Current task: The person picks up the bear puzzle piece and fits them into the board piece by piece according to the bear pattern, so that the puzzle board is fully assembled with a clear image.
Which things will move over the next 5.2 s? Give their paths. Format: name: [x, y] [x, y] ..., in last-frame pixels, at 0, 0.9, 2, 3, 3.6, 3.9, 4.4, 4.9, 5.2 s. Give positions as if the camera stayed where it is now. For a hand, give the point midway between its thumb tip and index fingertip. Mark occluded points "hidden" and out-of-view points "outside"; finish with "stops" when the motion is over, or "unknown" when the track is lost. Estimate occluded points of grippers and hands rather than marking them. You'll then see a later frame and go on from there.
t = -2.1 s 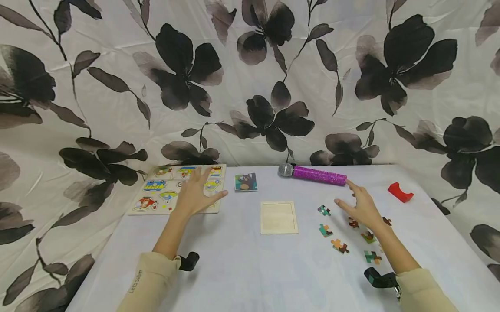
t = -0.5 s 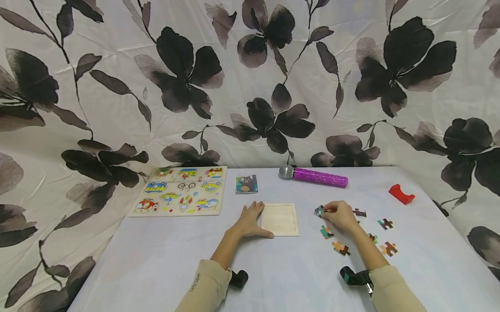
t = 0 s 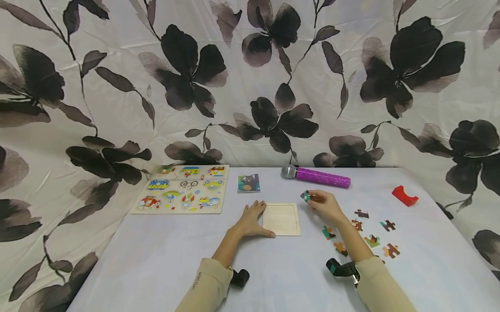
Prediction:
teal and purple jigsaw piece: [306, 196] [292, 199] [290, 217] [292, 225] stops
right hand: [300, 196] [286, 194] [283, 213] [281, 225] [283, 224] [283, 223] [284, 223] [285, 222] [305, 215]

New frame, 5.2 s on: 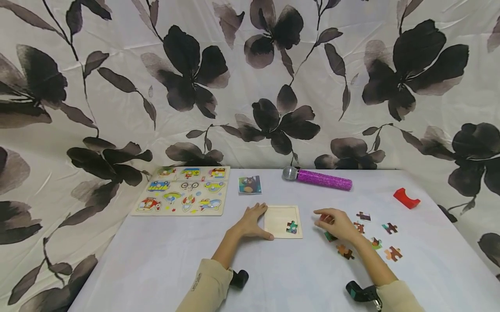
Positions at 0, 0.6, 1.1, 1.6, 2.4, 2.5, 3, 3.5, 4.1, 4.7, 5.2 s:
brown and dark teal jigsaw piece: [390, 228] hidden hidden hidden [384, 222] [379, 219] [350, 206] [332, 195] [319, 189] [293, 202] [288, 210]
right hand: [307, 217] [357, 211] [357, 214] [372, 222] [369, 212] [366, 210] [339, 195] [326, 189] [314, 186] [289, 199] [284, 209]

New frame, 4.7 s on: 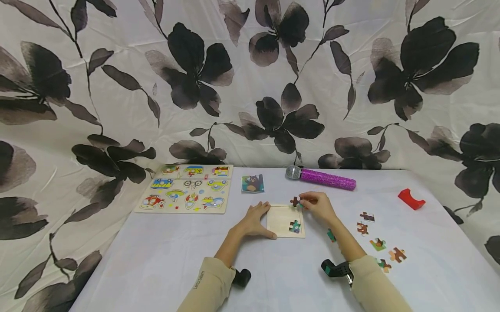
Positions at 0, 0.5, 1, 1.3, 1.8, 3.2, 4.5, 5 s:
brown and dark teal jigsaw piece: [297, 202] [291, 209] [292, 211] [291, 211] [292, 211] [293, 212] [294, 218] [293, 217]
right hand: [292, 198] [287, 208] [286, 211] [286, 212] [286, 212] [287, 213] stops

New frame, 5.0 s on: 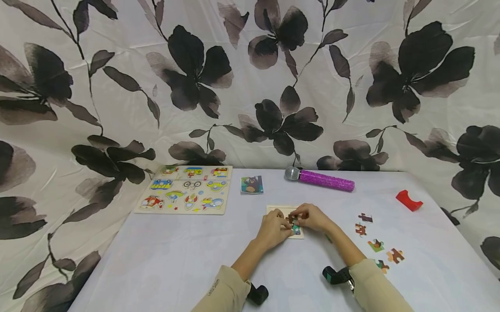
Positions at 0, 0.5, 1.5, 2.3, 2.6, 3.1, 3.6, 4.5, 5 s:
green and orange jigsaw piece: hidden [330, 237] [330, 237] [330, 237] [332, 236] [329, 218] [321, 201] [311, 198] [310, 199]
right hand: [285, 218] [287, 220] [289, 217] [319, 233] [320, 236] [317, 217] [310, 199] [303, 198] [303, 197]

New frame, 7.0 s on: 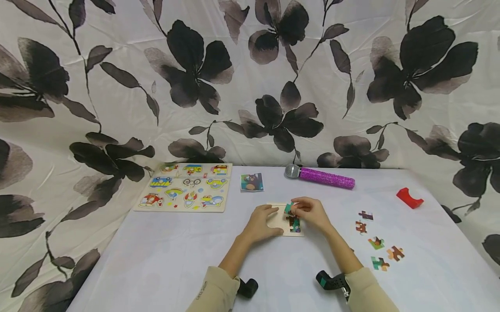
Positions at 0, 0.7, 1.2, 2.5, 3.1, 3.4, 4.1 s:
green and orange jigsaw piece: [291, 210] [275, 223] stops
right hand: [284, 204] [268, 218] [264, 224] [265, 225] [267, 226] [267, 225] [277, 216]

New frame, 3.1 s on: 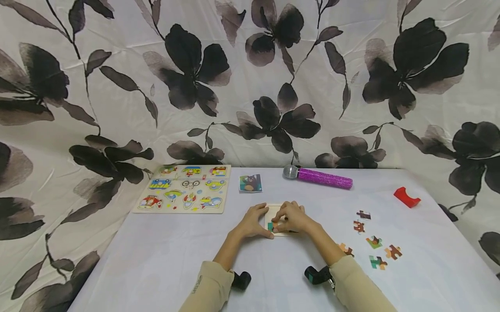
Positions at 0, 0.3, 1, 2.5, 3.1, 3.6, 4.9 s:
dark purple jigsaw piece: [364, 214] [364, 214] [364, 214] hidden [361, 215] [361, 215] [346, 201]
right hand: [266, 226] [265, 225] [275, 216] [323, 207] [352, 218] [349, 220] [342, 197]

